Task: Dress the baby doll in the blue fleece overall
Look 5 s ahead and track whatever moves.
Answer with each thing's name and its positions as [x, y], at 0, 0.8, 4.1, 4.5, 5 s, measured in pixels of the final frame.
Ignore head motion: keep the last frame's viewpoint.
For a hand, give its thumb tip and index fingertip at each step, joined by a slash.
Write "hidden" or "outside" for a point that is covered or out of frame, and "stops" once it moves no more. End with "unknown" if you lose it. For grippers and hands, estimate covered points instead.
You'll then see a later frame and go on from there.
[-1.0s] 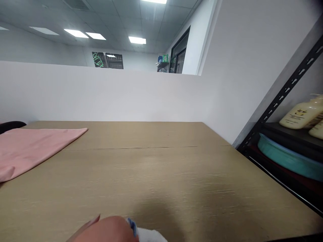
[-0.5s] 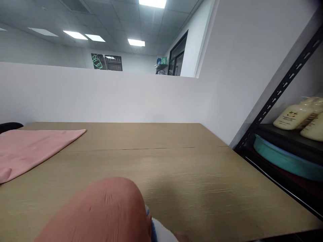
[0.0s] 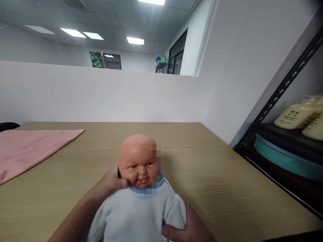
baby doll: [141, 225] [143, 180] [143, 157] stops
blue fleece overall: hidden hidden outside [134, 241] [139, 221]
left hand: [130, 177]/[140, 156] [141, 147]/[149, 150] outside [111, 210]/[118, 210] [135, 209]/[139, 197]
right hand: [167, 233]/[169, 195] [161, 179]/[162, 161] outside [160, 222]/[159, 215] [162, 198]/[146, 186]

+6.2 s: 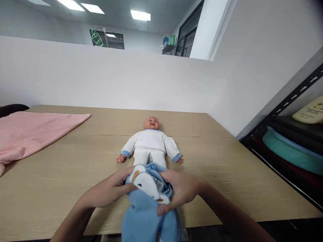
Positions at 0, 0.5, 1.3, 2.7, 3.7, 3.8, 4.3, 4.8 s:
blue fleece overall: [150, 205] [149, 212] [147, 211] [144, 206] [148, 203] [149, 203] [150, 195] [151, 185]
left hand: [142, 185]/[149, 175] [132, 207]/[149, 200] [144, 201]/[142, 207] unknown

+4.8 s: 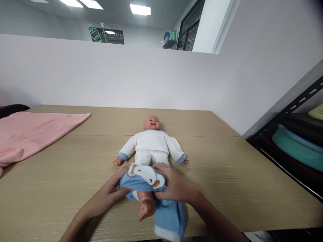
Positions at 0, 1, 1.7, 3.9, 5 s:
blue fleece overall: [153, 190] [150, 185] [155, 187] [154, 177] [162, 185]
left hand: [131, 185]/[133, 166] [128, 169]/[136, 167] [153, 170]/[152, 155] [149, 165]/[156, 166] unknown
right hand: [153, 195]/[147, 179] [152, 166]/[156, 169] [166, 167]/[163, 163] [171, 180]/[164, 177] [176, 185]/[175, 176]

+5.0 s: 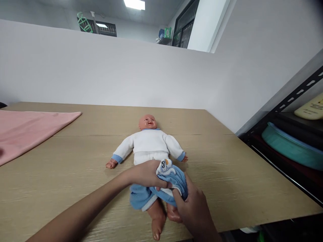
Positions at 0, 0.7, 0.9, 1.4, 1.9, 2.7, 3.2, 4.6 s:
blue fleece overall: [161, 187] [169, 191] [171, 192] [170, 191] [172, 192] [172, 193] [171, 191] [162, 187]
right hand: [176, 187]/[174, 176] [180, 199]/[183, 183] [177, 204]/[180, 183] [176, 203]/[180, 184] [179, 198]/[178, 188] [182, 200]/[180, 193] [187, 193]/[186, 185] [179, 193]/[185, 180]

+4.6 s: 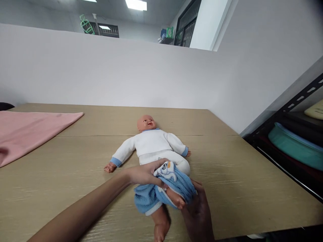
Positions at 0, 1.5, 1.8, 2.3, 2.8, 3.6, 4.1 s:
blue fleece overall: [163, 190] [161, 183] [160, 174] [160, 166] [159, 166] [154, 167] [152, 163]
left hand: [168, 191]/[177, 171] [142, 172]/[142, 171] [141, 154]/[141, 152] [142, 152]/[142, 151] [140, 154]/[143, 151] [133, 148]/[135, 147] [130, 141]/[130, 144]
right hand: [180, 196]/[186, 182] [176, 158]/[176, 163] [167, 151]/[169, 151] [172, 150]/[173, 152] unknown

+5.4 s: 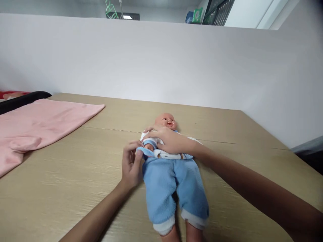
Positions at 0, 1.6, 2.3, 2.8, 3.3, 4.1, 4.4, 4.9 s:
baby doll: [169, 153] [169, 148] stops
blue fleece overall: [173, 179] [173, 174] [171, 168] [170, 172] [170, 172] [172, 171] stops
left hand: [138, 149]/[139, 148] [158, 133]/[156, 131] [148, 138]/[150, 133] [190, 146]/[187, 141] [191, 147]/[188, 144] [191, 140]/[192, 139] [189, 138]/[190, 137] [188, 131]/[186, 133]
right hand: [157, 143]/[143, 141] [161, 131]/[164, 131] [188, 147]/[187, 149] [209, 161]/[211, 150] [204, 141]/[211, 131] [201, 144]/[196, 144] [196, 141]/[197, 144] [191, 132]/[190, 135]

